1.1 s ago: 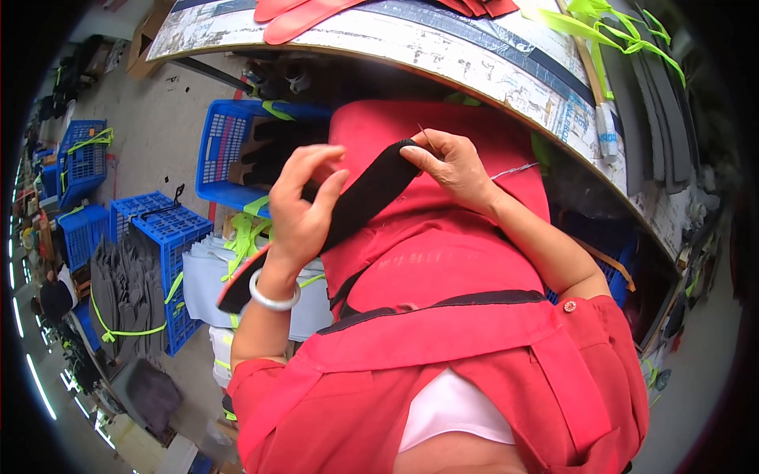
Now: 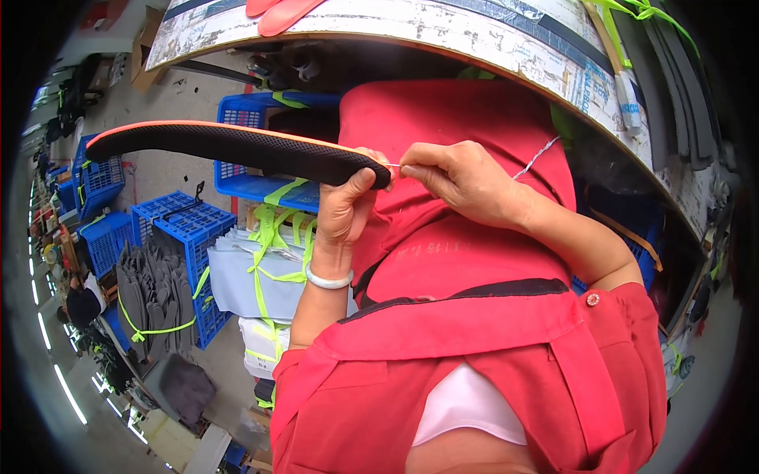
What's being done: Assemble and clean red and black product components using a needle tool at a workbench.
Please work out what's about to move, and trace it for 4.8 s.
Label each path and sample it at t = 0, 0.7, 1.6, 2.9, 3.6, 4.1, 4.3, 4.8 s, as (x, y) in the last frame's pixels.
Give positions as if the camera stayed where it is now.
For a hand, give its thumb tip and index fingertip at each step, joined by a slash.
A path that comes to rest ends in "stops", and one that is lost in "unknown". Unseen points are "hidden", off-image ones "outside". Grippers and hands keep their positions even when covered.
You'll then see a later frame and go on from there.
black and red padded strap: (237, 145) (239, 148) (288, 142) (295, 125) (275, 122) (286, 125) (287, 125) (319, 136)
thin metal needle: (393, 165) (407, 144) hidden hidden hidden hidden hidden hidden
left hand: (370, 173)/(373, 161) (361, 167)/(365, 153) (293, 123)/(294, 121) (325, 136)/(337, 142) (324, 119)/(333, 111) (334, 115)/(349, 106) (334, 113)/(349, 105) (311, 123)/(325, 116)
right hand: (410, 172)/(410, 171) (418, 154)/(421, 167) (432, 179)/(442, 180) (388, 144)/(395, 148) (370, 105)/(379, 102) (386, 125)/(383, 125) (390, 119)/(388, 123) (410, 132)/(409, 133)

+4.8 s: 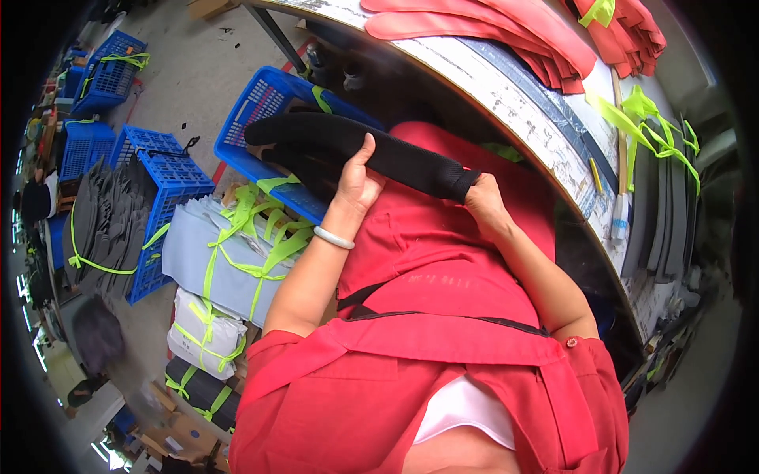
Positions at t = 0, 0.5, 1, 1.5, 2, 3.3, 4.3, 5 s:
black and red padded strap: (362, 145) (360, 167) (361, 168) (356, 110) (358, 98) (469, 171) (514, 157) (327, 165)
left hand: (359, 130)/(373, 130) (250, 134)/(261, 132) (264, 133)/(278, 129) (406, 159)/(411, 157) (414, 185)/(420, 176) (419, 124)/(415, 100) (370, 157)/(373, 153) (328, 142)/(338, 145)
right hand: (445, 179)/(441, 179) (444, 191)/(440, 173) (451, 193)/(444, 188) (431, 157)/(430, 156) (418, 167)/(421, 172) (438, 107)/(442, 108) (407, 158)/(410, 155) (379, 214)/(378, 214)

